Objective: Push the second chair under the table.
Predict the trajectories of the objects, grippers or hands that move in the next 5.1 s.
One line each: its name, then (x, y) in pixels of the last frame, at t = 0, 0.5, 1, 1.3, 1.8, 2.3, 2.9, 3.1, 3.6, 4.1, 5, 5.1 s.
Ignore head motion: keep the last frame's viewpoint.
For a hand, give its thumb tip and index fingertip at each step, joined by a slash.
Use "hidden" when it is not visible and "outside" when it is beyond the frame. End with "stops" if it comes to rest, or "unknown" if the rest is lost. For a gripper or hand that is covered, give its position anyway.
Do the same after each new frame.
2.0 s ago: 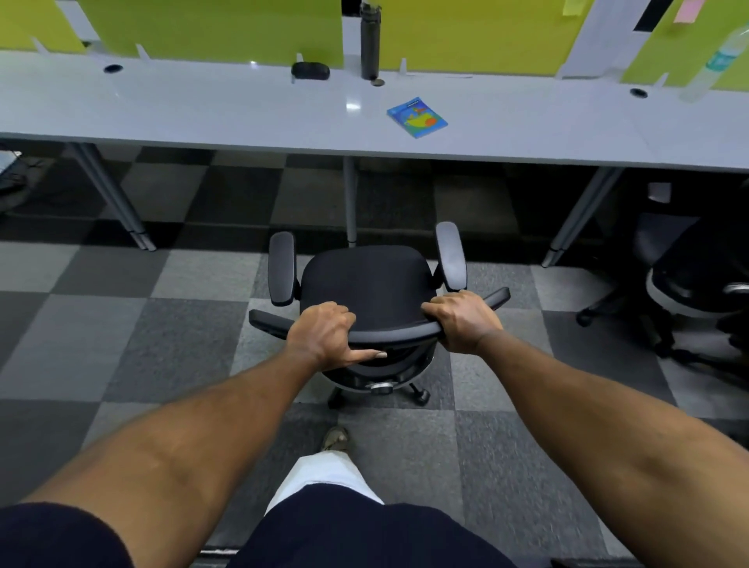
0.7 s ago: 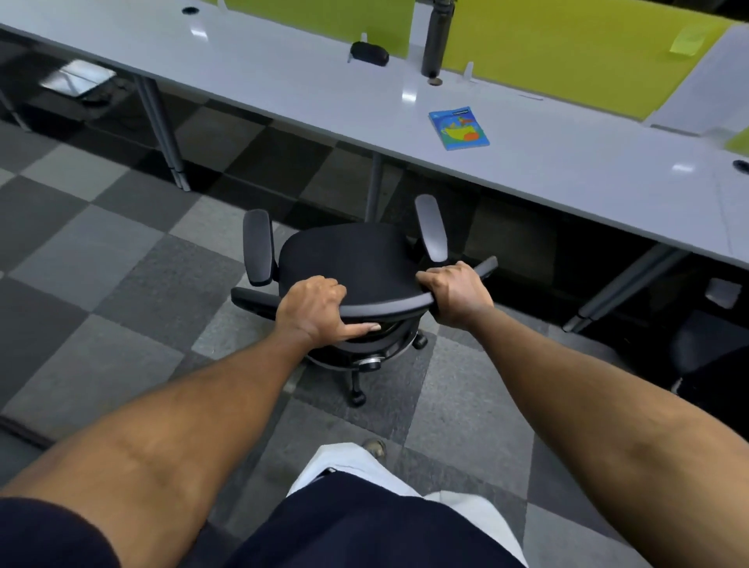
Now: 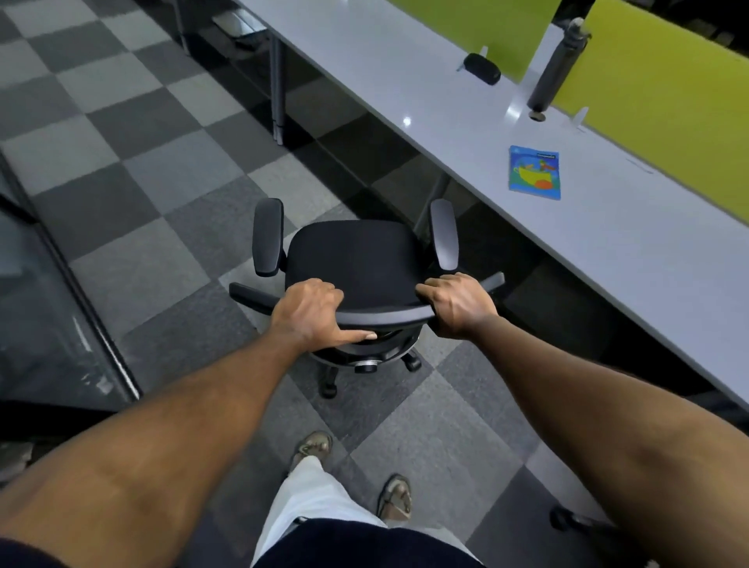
black office chair: (358, 290) (372, 266) (368, 202) (368, 177) (387, 169) (369, 151) (258, 109) (223, 96) (147, 48) outside outside outside
left hand: (374, 332)/(330, 309) (397, 296)/(350, 283) (383, 221)/(341, 213) (387, 195)/(345, 193) (411, 187)/(369, 190) (390, 166)/(352, 173) (280, 118)/(244, 128) (246, 103)/(209, 112) (171, 47)/(140, 56) outside/(86, 7) outside outside
right hand: (431, 317)/(427, 303) (445, 276)/(442, 265) (423, 215)/(422, 203) (424, 198)/(420, 183) (439, 175)/(429, 167) (416, 153)/(409, 141) (311, 116)/(306, 105) (279, 98)/(275, 89) (205, 46)/(198, 34) outside outside outside

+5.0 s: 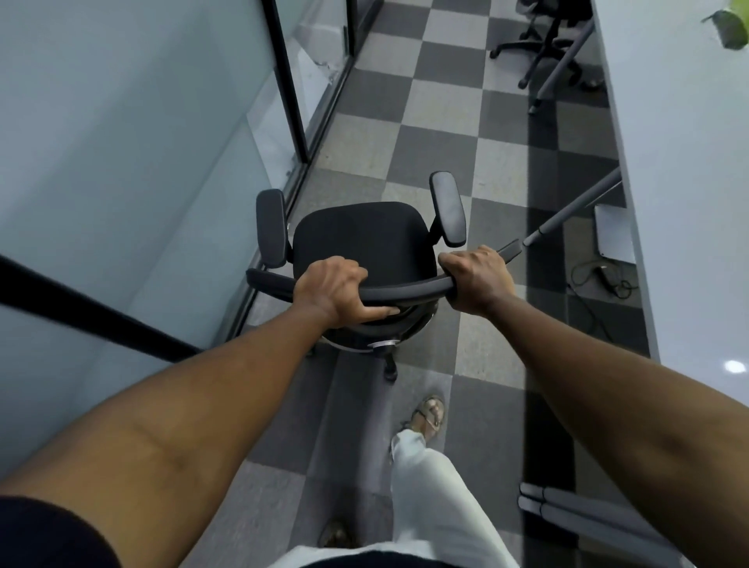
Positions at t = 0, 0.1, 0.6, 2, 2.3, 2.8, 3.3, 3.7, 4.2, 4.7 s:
black office chair: (366, 272) (374, 253) (400, 196) (495, 95) (507, 91) (524, 92) (541, 98) (545, 96) (552, 104) (551, 104)
left hand: (399, 302)/(358, 282) (417, 263)/(376, 249) (457, 144)/(420, 140) outside outside outside outside outside outside outside
right hand: (457, 285)/(456, 273) (469, 250)/(468, 238) (493, 147)/(495, 136) (552, 19)/(559, 3) (547, 6)/outside outside outside outside outside outside

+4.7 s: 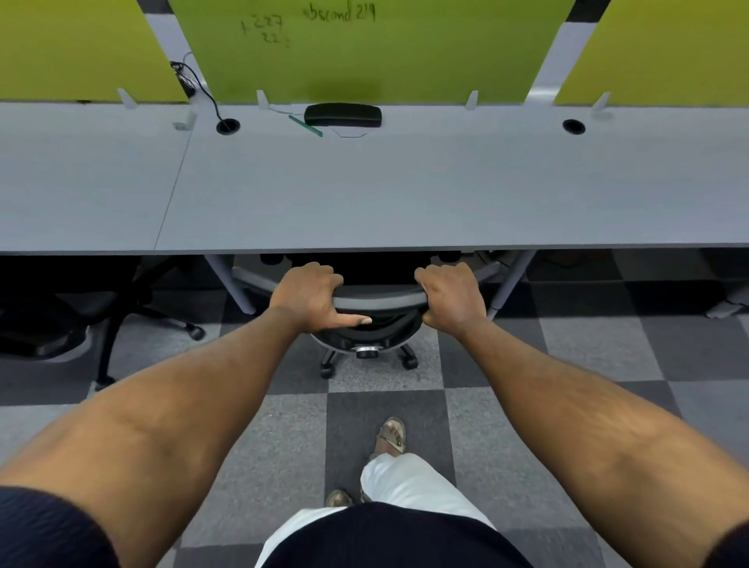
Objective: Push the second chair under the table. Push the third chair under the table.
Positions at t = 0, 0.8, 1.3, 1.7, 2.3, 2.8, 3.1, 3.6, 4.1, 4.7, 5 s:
black office chair: (367, 302) (339, 278) (339, 278) hidden hidden hidden hidden hidden hidden hidden hidden
left hand: (369, 319)/(325, 301) (519, 431)/(507, 354) outside outside outside outside outside outside outside outside outside
right hand: (438, 309)/(431, 297) (574, 467)/(626, 412) outside outside outside outside outside outside outside outside outside

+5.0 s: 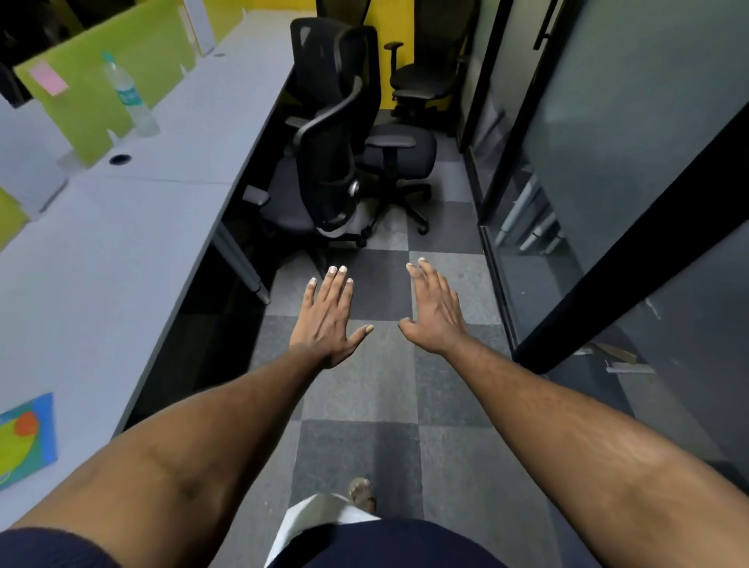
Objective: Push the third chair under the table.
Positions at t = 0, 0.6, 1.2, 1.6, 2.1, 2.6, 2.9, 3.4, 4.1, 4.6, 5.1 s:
black office chair: (316, 185) (316, 185) (316, 185) (323, 181) (320, 187) (318, 216) (323, 227) (327, 254) (331, 307) (333, 375) (329, 469)
left hand: (371, 320)/(344, 275) (366, 175)/(344, 153) (349, 126)/(330, 101) (338, 124)/(336, 118) (335, 132)/(332, 128) (318, 167)/(318, 165) (317, 186)/(318, 184) (319, 225)/(323, 221) (350, 310)/(354, 303) (411, 406)/(411, 389) (464, 559)/(455, 538)
right hand: (402, 323)/(413, 267) (393, 192)/(394, 157) (367, 129)/(365, 102) (358, 116)/(347, 100) (353, 115)/(345, 110) (346, 168)/(343, 148) (350, 190)/(346, 171) (374, 216)/(368, 195) (407, 281)/(401, 265) (444, 337)/(432, 326) (469, 432)/(455, 432)

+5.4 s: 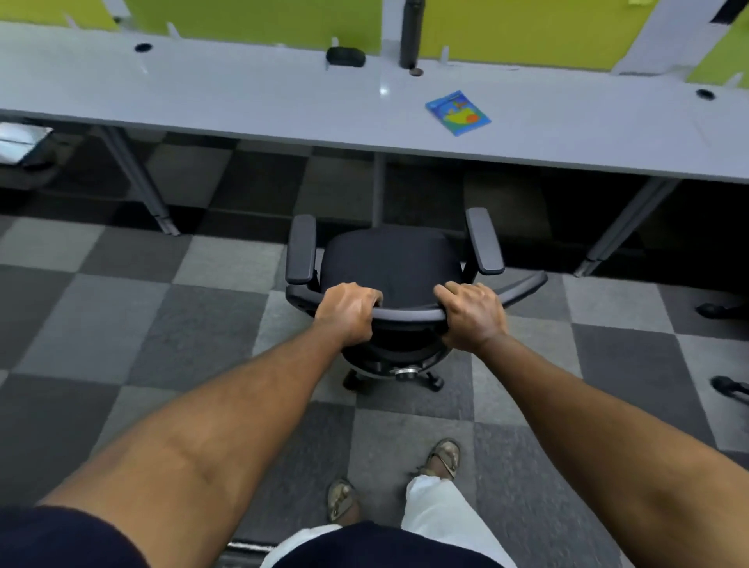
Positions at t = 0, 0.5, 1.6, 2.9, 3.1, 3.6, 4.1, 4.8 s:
black office chair: (393, 299) (309, 281) (59, 204) outside outside outside outside outside
left hand: (360, 321)/(373, 314) (279, 323)/(284, 309) (95, 239)/(80, 232) outside outside outside outside outside
right hand: (448, 328)/(448, 309) (359, 288)/(352, 279) (141, 201)/(130, 189) outside outside outside outside outside

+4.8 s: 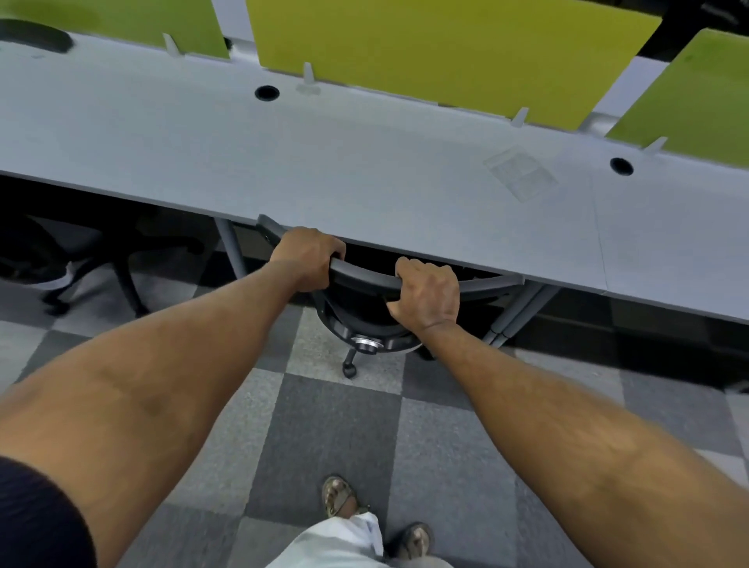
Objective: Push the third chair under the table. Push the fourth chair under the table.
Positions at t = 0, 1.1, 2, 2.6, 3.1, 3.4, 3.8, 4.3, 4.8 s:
black office chair: (372, 293) (406, 313) (491, 330) hidden hidden hidden hidden hidden hidden
left hand: (320, 268)/(333, 266) (409, 291)/(383, 267) (745, 395)/(743, 336) outside outside outside outside outside outside
right hand: (400, 304)/(407, 287) (435, 297)/(438, 271) outside outside outside outside outside outside outside

